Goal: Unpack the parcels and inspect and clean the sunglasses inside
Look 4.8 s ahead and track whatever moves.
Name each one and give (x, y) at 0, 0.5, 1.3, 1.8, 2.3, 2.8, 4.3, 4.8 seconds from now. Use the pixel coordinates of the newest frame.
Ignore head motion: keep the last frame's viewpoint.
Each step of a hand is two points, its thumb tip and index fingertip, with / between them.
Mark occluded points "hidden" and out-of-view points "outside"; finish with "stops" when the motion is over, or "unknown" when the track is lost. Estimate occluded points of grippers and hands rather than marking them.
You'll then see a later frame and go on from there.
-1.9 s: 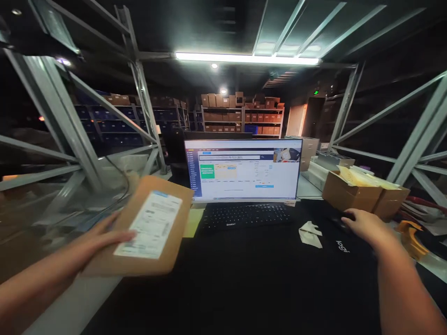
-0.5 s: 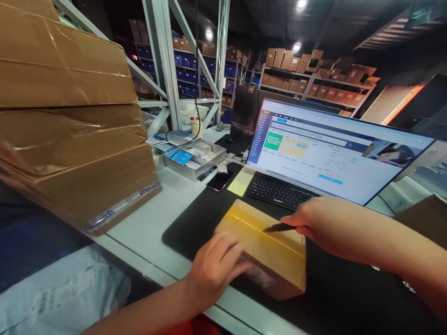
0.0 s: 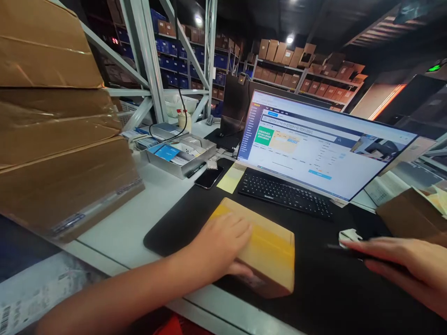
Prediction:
small cardboard parcel with yellow tape: (255, 247) (248, 243) (254, 238) (249, 255) (254, 254) (241, 242) (228, 231) (232, 230)
black utility knife: (342, 247) (273, 208) (278, 207) (277, 210) (280, 206) (313, 255) (269, 290) (237, 281)
purple plastic packet: hidden hidden hidden (251, 244) (251, 244) (251, 244) (233, 219) (231, 220)
left hand: (252, 279)/(250, 234) (271, 298)/(281, 248) (313, 307)/(276, 265) outside/(267, 281) (253, 270)/(272, 251) (253, 225)/(253, 214) (225, 214)/(212, 182) (225, 212)/(211, 185)
right hand: (361, 253)/(339, 240) (266, 221)/(263, 209) (271, 222)/(268, 210) (271, 221)/(268, 210) (279, 211)/(272, 203) (333, 266)/(310, 250) (310, 306)/(280, 279) (273, 312)/(243, 274)

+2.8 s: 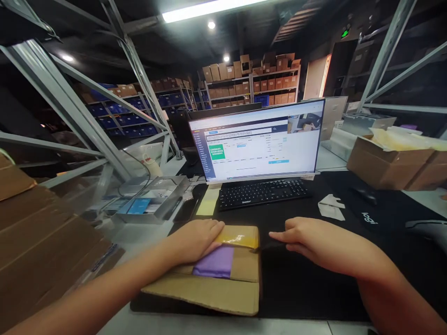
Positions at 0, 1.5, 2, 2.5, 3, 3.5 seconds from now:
small cardboard parcel with yellow tape: (215, 262) (201, 257) (204, 254) (202, 254) (201, 254) (191, 260)
black utility knife: (274, 243) (229, 298) (203, 305) (286, 225) (325, 189) hidden
purple plastic packet: (214, 262) (192, 246) (187, 249) (192, 244) (195, 241) (190, 241)
left hand: (222, 241)/(223, 229) (190, 243)/(175, 218) (188, 242)/(175, 221) unknown
right hand: (291, 245)/(271, 240) (267, 295)/(231, 284) (240, 317)/(204, 295) (267, 286)/(242, 267) (319, 192)/(323, 191) (277, 190)/(272, 186)

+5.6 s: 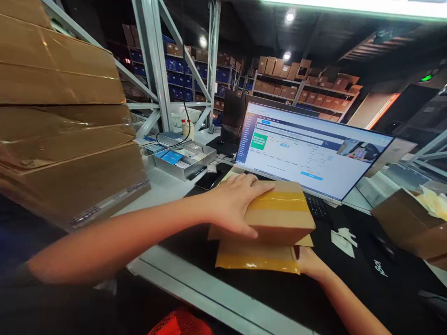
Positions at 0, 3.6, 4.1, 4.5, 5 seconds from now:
small cardboard parcel with yellow tape: (264, 221) hidden (170, 192) (159, 191) (143, 190)
purple plastic packet: hidden (223, 240) (223, 240) (223, 240) (233, 235)
silver box sleeve with sunglasses print: hidden hidden (263, 231) (264, 231) (275, 211)

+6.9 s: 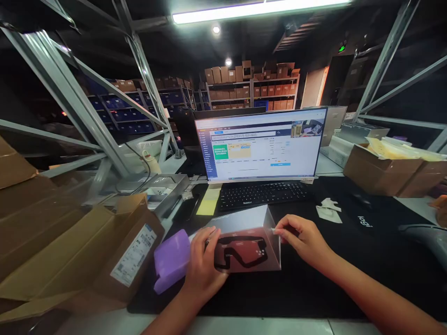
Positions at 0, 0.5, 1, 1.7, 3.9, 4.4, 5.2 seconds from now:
silver box sleeve with sunglasses print: (243, 242) (244, 234) (253, 247) (243, 263) (222, 208) (238, 214) (224, 208)
silver inner box tray: (274, 240) (294, 235) (307, 246) (314, 246) (287, 281) (264, 285) (262, 284)
printed instruction leaflet: hidden hidden hidden hidden (295, 226) (295, 226) (291, 209)
left hand: (220, 252)/(220, 231) (224, 253)/(236, 250) unknown
right hand: (276, 230)/(278, 236) (315, 220)/(300, 222) (302, 268)/(292, 215) (329, 267)/(310, 220) (332, 313)/(319, 310) (321, 320)/(303, 304) (298, 210)/(294, 208)

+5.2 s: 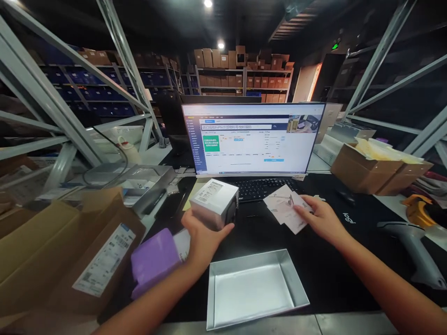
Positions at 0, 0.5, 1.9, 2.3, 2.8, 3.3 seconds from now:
silver inner box tray: (255, 288) (255, 288) (257, 279) (280, 282) (308, 279) (295, 275)
printed instruction leaflet: (285, 207) (248, 296) (249, 287) (271, 290) (301, 286) (287, 285)
left hand: (229, 223)/(195, 207) (216, 238)/(187, 215) (224, 304)/(223, 267) (244, 328)/(243, 280) (271, 317)/(269, 270) (266, 326)/(264, 272)
right hand: (293, 208)/(288, 205) (270, 203)/(266, 197) (279, 215)/(275, 207) (276, 213)/(274, 203) (276, 203)/(279, 206) (282, 243)/(279, 236)

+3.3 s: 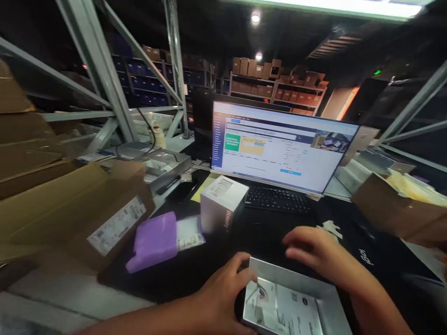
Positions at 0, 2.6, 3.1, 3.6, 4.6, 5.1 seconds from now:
silver inner box tray: (293, 300) hidden (293, 222) stops
black sunglasses case: hidden (301, 197) (340, 256) (337, 287) (275, 303) (272, 292)
grey drawstring sunglasses pouch: hidden hidden hidden hidden (276, 280) (288, 271)
left hand: outside/(259, 285) (326, 225)/(299, 196) (340, 299)/(334, 237) (318, 310)/(328, 257) (286, 312)/(290, 313) (275, 283)/(281, 285)

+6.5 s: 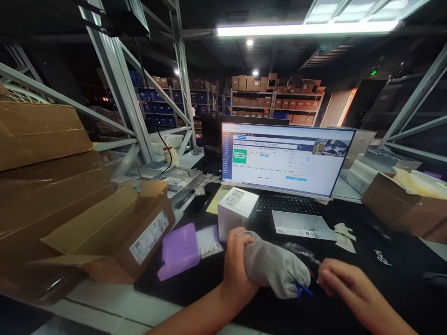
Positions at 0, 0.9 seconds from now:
grey drawstring sunglasses pouch: (275, 267) (286, 254)
left hand: (263, 260)/(254, 244) (280, 252)/(274, 224)
right hand: (320, 269)/(324, 287) (310, 248)/(307, 232)

